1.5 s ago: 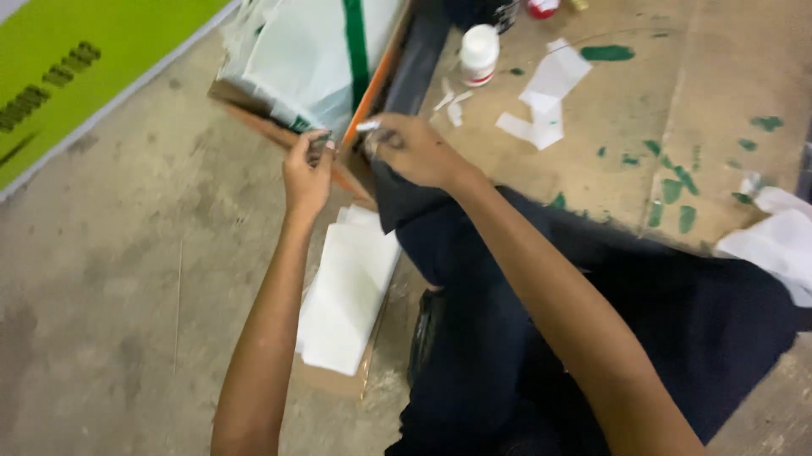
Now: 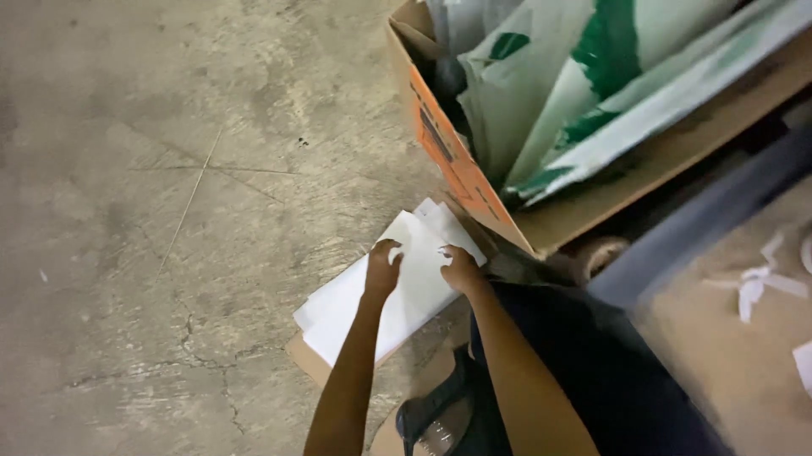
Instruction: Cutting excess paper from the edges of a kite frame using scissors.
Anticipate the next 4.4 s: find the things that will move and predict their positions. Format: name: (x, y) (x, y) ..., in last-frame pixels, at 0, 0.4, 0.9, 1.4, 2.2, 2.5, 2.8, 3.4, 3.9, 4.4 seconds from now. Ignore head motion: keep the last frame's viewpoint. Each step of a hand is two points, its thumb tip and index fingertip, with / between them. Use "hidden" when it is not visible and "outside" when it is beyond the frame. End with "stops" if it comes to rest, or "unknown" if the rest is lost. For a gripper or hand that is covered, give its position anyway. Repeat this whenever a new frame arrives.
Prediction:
white translucent kite paper sheet: (381, 285) (374, 296) (389, 304) (370, 300) (393, 301) (451, 334) (644, 452) outside hidden hidden
left hand: (401, 253)/(401, 245) (411, 261)/(409, 241) (402, 272)/(395, 265) (408, 268)/(406, 267) (436, 277)/(434, 274) (501, 305)/(507, 283) (701, 406)/(736, 363) unknown
right hand: (443, 268)/(442, 250) (443, 274)/(447, 256) (436, 289)/(444, 265) (420, 294)/(412, 267) (475, 252)/(490, 210) (587, 284)/(607, 242) outside outside outside outside

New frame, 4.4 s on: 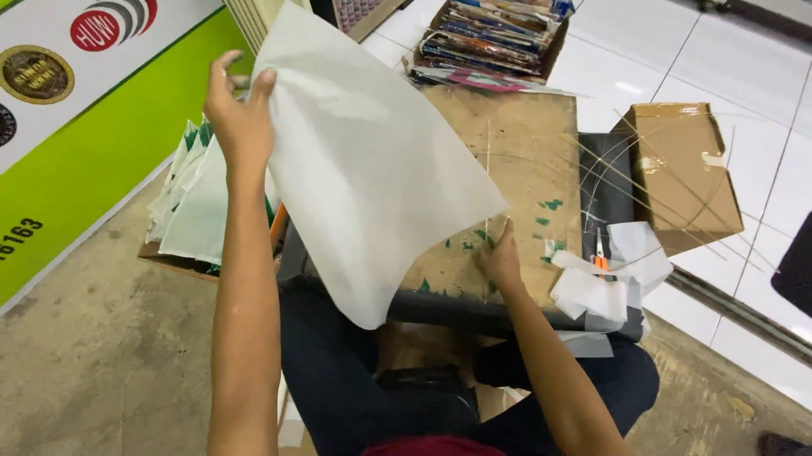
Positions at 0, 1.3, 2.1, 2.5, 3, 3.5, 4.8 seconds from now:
white translucent kite paper sheet: (368, 171) (471, 114) (450, 207) (450, 225) (443, 226) (431, 220) (451, 227)
bamboo kite frame: (488, 184) (621, 140) (695, 97) (553, 117) (511, 123) (514, 129) (542, 118)
left hand: (270, 76)/(240, 50) (488, 62)/(476, 11) (375, 119)/(357, 111) (393, 134)/(371, 127) (400, 138)/(381, 131) (368, 116)/(352, 115) (454, 262)/(453, 230)
right hand: (482, 252)/(511, 222) (595, 187)/(660, 172) (637, 184)/(707, 171) (533, 193)/(582, 170) (490, 201)/(527, 192) (494, 202)/(530, 190) (520, 196)/(556, 177)

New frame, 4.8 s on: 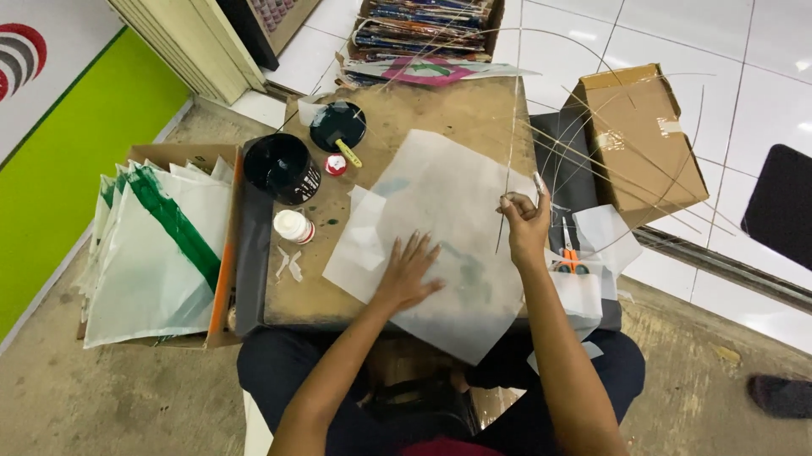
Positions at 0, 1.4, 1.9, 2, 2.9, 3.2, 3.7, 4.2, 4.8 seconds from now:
white translucent kite paper sheet: (438, 241) (426, 211) (422, 209) (425, 208) (438, 213) stops
bamboo kite frame: (514, 114) (471, 121) (437, 132) (434, 135) (423, 199) (438, 214) stops
bunch of spare bamboo kite frames: (622, 175) (622, 175) (622, 175) (622, 175) (622, 175) (622, 175) (622, 175) (641, 161) (671, 147)
left hand: (447, 282)/(440, 246) (471, 260)/(464, 222) (425, 243)/(422, 216) (397, 239)/(396, 219) (360, 236)/(352, 213) (393, 227)/(385, 200) (506, 231)/(514, 209) (522, 233)/(523, 208) (573, 203)/(575, 187)
right hand: (504, 202)/(539, 175) (483, 213)/(511, 177) (467, 216)/(492, 181) (465, 215)/(491, 183) (445, 252)/(460, 224) (450, 231)/(465, 208) (516, 234)/(548, 192) (556, 224)/(578, 186) (610, 214)/(629, 174)

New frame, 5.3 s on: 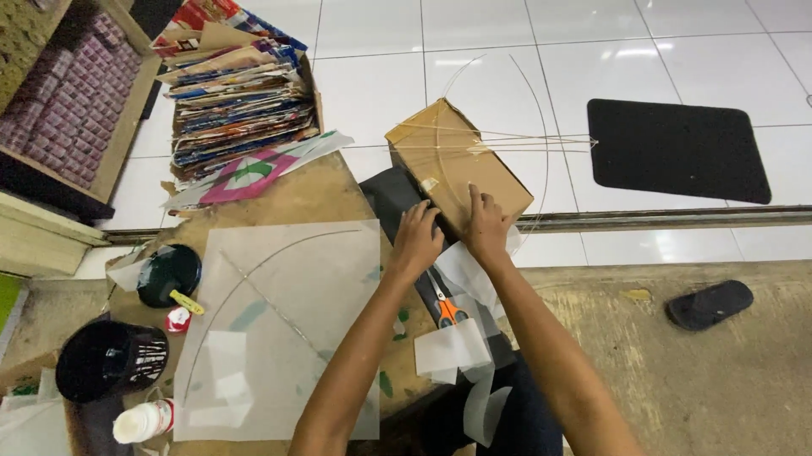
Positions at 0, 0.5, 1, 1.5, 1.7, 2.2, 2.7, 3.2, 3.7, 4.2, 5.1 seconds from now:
white translucent kite paper sheet: (282, 329) (282, 329) (282, 329) (282, 329) (282, 329) (282, 329) (284, 311) (287, 305) (280, 309) (276, 312) (286, 320)
bamboo kite frame: (292, 329) (292, 329) (295, 300) (300, 300) (297, 280) (224, 260) (245, 303) (283, 326) (274, 319) (268, 319) (270, 332)
left hand: (438, 228)/(438, 211) (364, 273)/(365, 253) (286, 351)/(287, 329) (274, 371)/(269, 344) (251, 380)/(236, 350) (239, 367)/(208, 349) (173, 381)/(174, 374) (215, 374)/(195, 375) (225, 378)/(204, 374) (251, 377)/(229, 364) (256, 376)/(245, 366)
right hand: (462, 225)/(472, 184) (411, 237)/(411, 202) (351, 336)/(342, 298) (368, 324)/(353, 286) (367, 304)/(349, 262) (332, 293)/(335, 232) (350, 360)/(350, 308) (355, 372)/(353, 336) (341, 358)/(343, 332) (337, 358)/(336, 330) (360, 355)/(353, 322)

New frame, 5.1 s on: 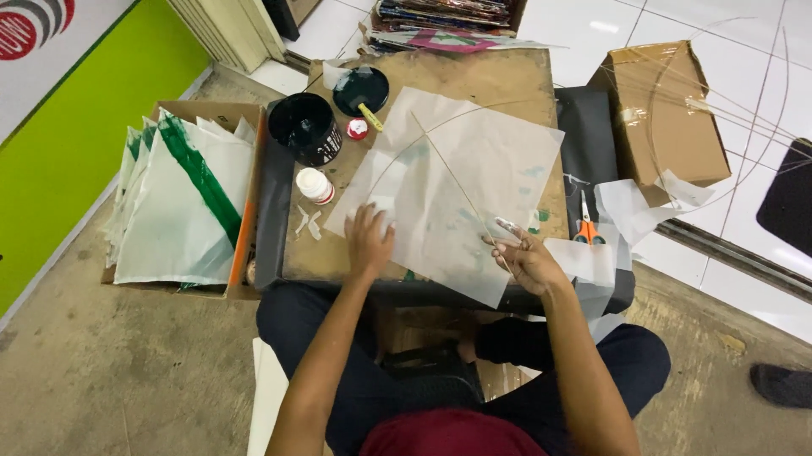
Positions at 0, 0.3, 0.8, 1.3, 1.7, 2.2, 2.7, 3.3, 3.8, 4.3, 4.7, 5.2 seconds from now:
bamboo kite frame: (457, 184) (465, 186) (465, 168) (500, 136) (462, 140) (479, 132) (459, 142) (448, 164) (448, 150) (489, 158) (480, 145) (471, 146)
left hand: (394, 225)/(387, 214) (371, 215)/(355, 200) (437, 241)/(433, 215) (435, 239)/(425, 212) (401, 235)/(392, 215) (406, 235)/(397, 215) (365, 214)/(360, 197) (364, 134)/(352, 128) (367, 129)/(366, 123) (387, 115)/(390, 113) (385, 118)/(385, 114) (383, 120)/(383, 117)
right hand: (500, 248)/(500, 221) (508, 239)/(505, 212) (504, 213)/(502, 188) (522, 212)/(526, 174) (472, 243)/(475, 219) (483, 243)/(483, 217) (486, 258)/(482, 226) (497, 272)/(492, 239) (516, 247)/(507, 230) (644, 190)/(668, 175) (536, 191)/(548, 160) (472, 160)/(483, 122)

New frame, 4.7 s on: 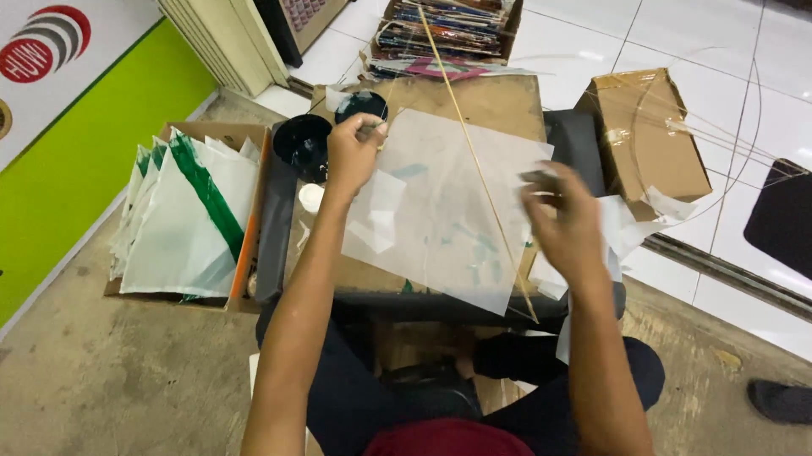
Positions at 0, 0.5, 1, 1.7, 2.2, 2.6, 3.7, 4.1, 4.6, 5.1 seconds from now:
bamboo kite frame: (472, 155) (463, 155) (458, 160) (452, 189) (453, 199) (457, 200) (455, 193) stops
left hand: (383, 129)/(384, 125) (382, 131)/(381, 128) (380, 135)/(380, 133) (332, 181)/(322, 166) (343, 216)/(348, 204) (342, 225)/(347, 215) (353, 224)/(350, 213) (354, 225)/(353, 215) (360, 224)/(356, 225) (366, 226)/(361, 223)
right hand: (523, 195)/(534, 166) (464, 168)/(475, 133) (462, 174)/(470, 131) (452, 201)/(461, 159) (454, 211)/(459, 174) (457, 210)/(461, 174) (457, 200)/(463, 169) (458, 201)/(462, 168) (459, 204)/(463, 171) (458, 209)/(463, 171)

